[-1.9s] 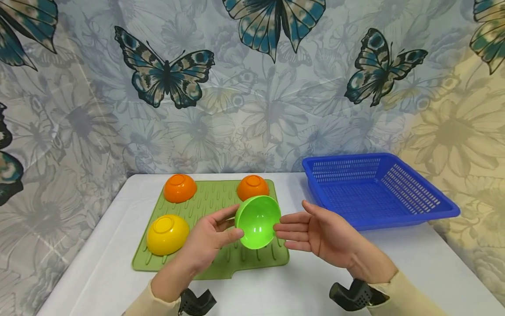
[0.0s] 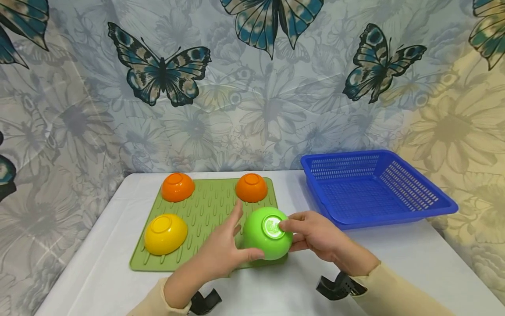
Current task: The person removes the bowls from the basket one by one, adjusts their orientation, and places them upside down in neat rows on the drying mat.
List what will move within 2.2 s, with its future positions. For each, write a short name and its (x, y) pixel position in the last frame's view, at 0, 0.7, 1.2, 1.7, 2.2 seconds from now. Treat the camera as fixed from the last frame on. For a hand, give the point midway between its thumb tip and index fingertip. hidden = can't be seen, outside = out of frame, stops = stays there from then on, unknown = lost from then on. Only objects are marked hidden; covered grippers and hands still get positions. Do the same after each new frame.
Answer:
green plastic bowl: (267, 233) (262, 231) (258, 229) stops
left hand: (262, 227) (259, 224) (252, 222) stops
right hand: (284, 228) (277, 226) (274, 224) (278, 222) (279, 222)

